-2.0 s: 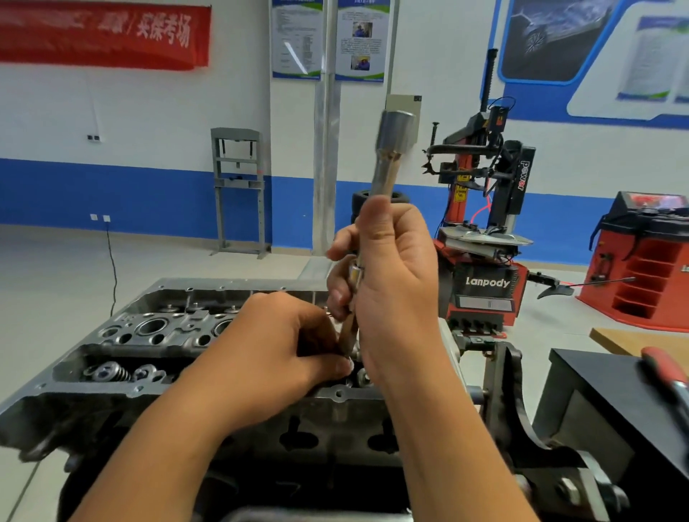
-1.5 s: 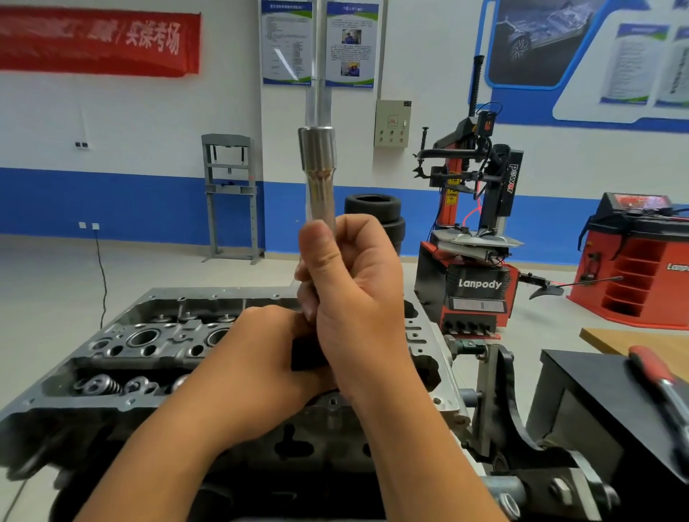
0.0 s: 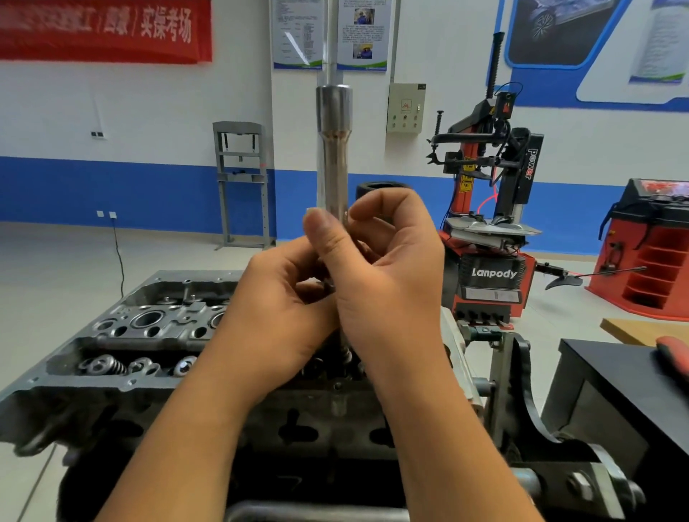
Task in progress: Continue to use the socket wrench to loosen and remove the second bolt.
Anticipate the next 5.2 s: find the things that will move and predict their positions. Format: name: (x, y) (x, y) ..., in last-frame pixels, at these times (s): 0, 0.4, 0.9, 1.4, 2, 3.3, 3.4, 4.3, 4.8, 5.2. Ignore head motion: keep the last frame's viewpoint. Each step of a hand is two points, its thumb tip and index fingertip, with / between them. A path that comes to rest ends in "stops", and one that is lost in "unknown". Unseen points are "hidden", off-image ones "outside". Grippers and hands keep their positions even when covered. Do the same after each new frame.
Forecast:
steel extension bar with bit socket: (338, 221) (345, 220) (352, 221) (350, 224) (350, 224) (353, 225) (352, 225) (358, 225) (354, 225) (347, 223)
left hand: (359, 290)/(376, 253) (362, 296)/(365, 244) (357, 300)/(362, 257) (351, 296)/(355, 259) (348, 293)/(367, 246) (354, 306)/(372, 253) (351, 308)/(367, 255) (351, 314)/(368, 270) (340, 323)/(362, 304) (355, 326)/(364, 300)
right hand: (308, 221)/(348, 222) (331, 206)/(323, 218) (348, 201)/(338, 218) (326, 205)/(333, 221) (362, 203)/(325, 225) (346, 200)/(338, 222) (350, 206)/(332, 229) (334, 200)/(336, 226) (337, 207)/(334, 229) (344, 204)/(335, 228)

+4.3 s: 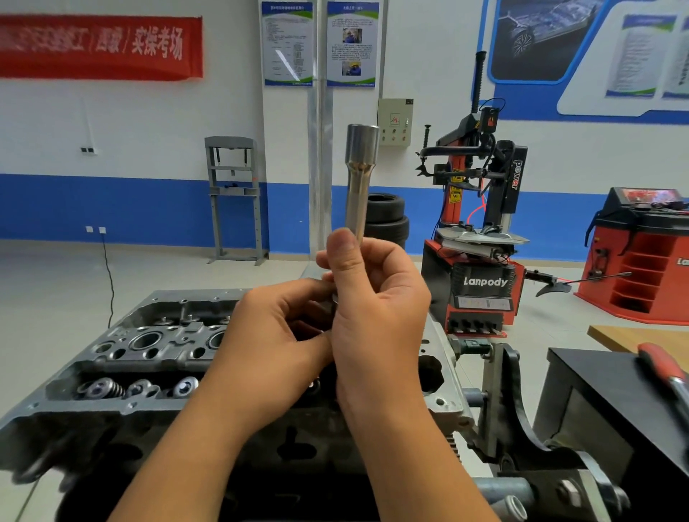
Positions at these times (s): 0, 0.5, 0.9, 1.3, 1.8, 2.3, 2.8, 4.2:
steel extension bar with bit socket: (351, 248) (347, 247) (340, 246) (337, 247) (344, 237) (443, 210) (392, 290) hidden
long dark cylinder head bolt: hidden hidden hidden hidden hidden (337, 340) (335, 305) hidden
left hand: (346, 331)/(361, 289) (336, 340)/(357, 322) (350, 344)/(358, 318) (339, 346)/(356, 323) (333, 359)/(362, 360) (349, 343)/(347, 328) (315, 243)/(326, 249) unknown
right hand: (328, 227)/(330, 249) (331, 234)/(328, 252) (338, 231)/(329, 251) (313, 225)/(316, 256) (349, 206)/(309, 248) (467, 174)/(410, 210) (341, 249)/(354, 263) unknown

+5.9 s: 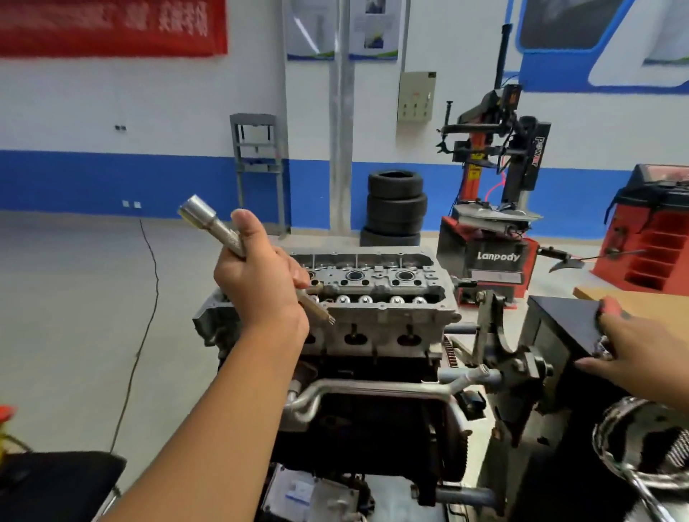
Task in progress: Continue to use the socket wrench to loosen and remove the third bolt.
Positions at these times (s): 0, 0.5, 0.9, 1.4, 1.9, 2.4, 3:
steel extension bar with bit socket: (256, 262) (289, 239) (278, 247) (302, 236) (310, 237) (325, 238) (338, 248)
red-handled ratchet wrench: (608, 326) (582, 237) (533, 259) (449, 296) (404, 253) (452, 217) (495, 182)
left hand: (241, 207)/(267, 252) (295, 199)/(300, 235) (276, 209)/(287, 244) (319, 213)/(314, 235) (317, 225)/(325, 247) (335, 236)/(340, 255) (347, 242)/(350, 263)
right hand: (583, 372)/(613, 332) (613, 173)/(633, 180) unknown

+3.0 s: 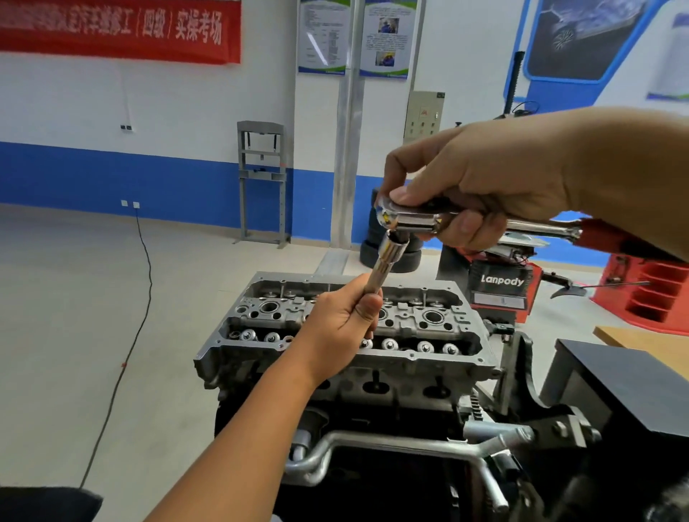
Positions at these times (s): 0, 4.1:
steel extension bar with bit socket: (371, 291) (348, 269)
red-handled ratchet wrench: (565, 230) (402, 204)
left hand: (384, 286)/(382, 307) (348, 333)/(350, 318)
right hand: (393, 205)/(394, 202) (329, 237)/(339, 221)

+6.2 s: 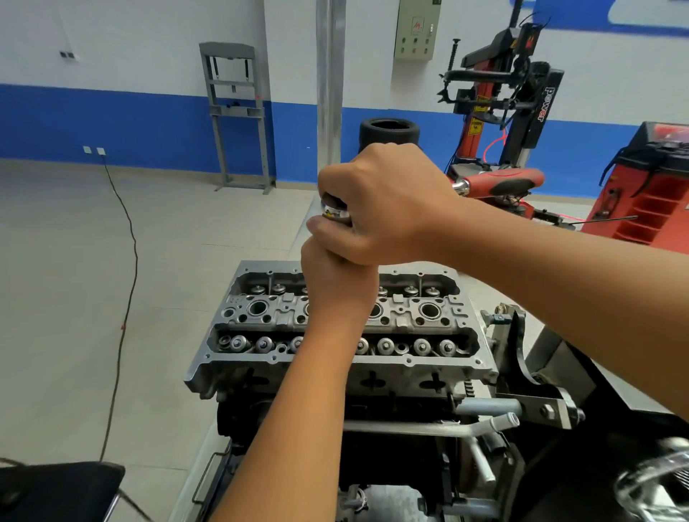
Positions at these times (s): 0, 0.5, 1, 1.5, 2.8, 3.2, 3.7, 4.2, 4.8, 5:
steel extension bar with bit socket: (339, 274) (326, 281) (351, 269) (339, 289) (332, 280) (346, 281) (340, 279) (343, 278) (333, 272) (343, 266)
red-handled ratchet wrench: (447, 190) (388, 172) (443, 186) (477, 213) (624, 345) (627, 348) (627, 357) (591, 355) (521, 351) (521, 351)
left hand: (354, 237)/(366, 243) (343, 230)/(346, 239) (380, 232)/(389, 247) (348, 241)/(357, 260) (331, 277)/(348, 263) (350, 289)/(357, 269) (342, 295)/(355, 279) (363, 289)/(355, 281) (333, 283)/(347, 270) (345, 286)/(356, 266)
right hand: (314, 212)/(351, 209) (281, 214)/(323, 213) (324, 228)/(346, 208) (350, 233)/(316, 198) (591, 321)/(587, 316) (589, 342)/(591, 320) (591, 343)/(598, 321) (309, 243)/(321, 258) (306, 251)/(309, 262) (323, 275)/(331, 274)

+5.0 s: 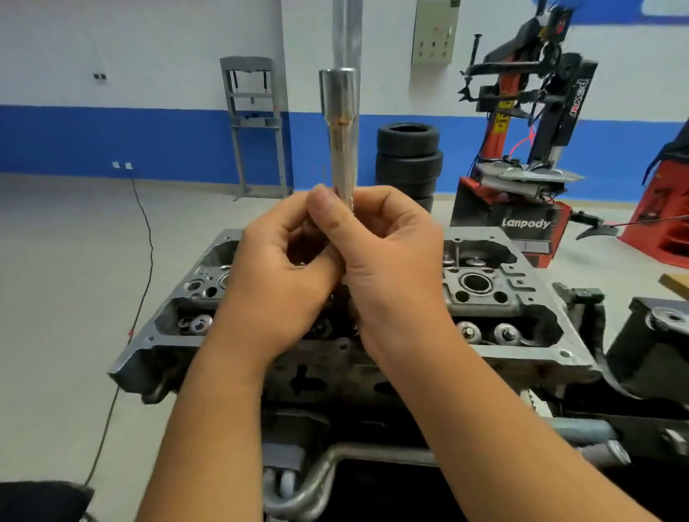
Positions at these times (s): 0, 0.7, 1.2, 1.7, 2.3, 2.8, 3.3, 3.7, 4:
steel extension bar with bit socket: (344, 199) (332, 207) (326, 210) (341, 206) (339, 208) (334, 210) (341, 209) (344, 206) (338, 208)
left hand: (348, 232)/(365, 200) (359, 241)/(346, 220) (347, 223)/(354, 211) (341, 226)/(362, 203) (358, 227)/(358, 201) (375, 234)/(346, 208) (347, 235)/(348, 208) (362, 242)/(358, 218) (339, 242)/(359, 215)
right hand: (314, 212)/(327, 214) (286, 195)/(270, 190) (313, 158)/(299, 184) (328, 168)/(313, 186) (321, 179)/(306, 189) (316, 177)/(303, 196) (331, 191)/(315, 197) (336, 203)/(298, 210) (319, 194)/(294, 210)

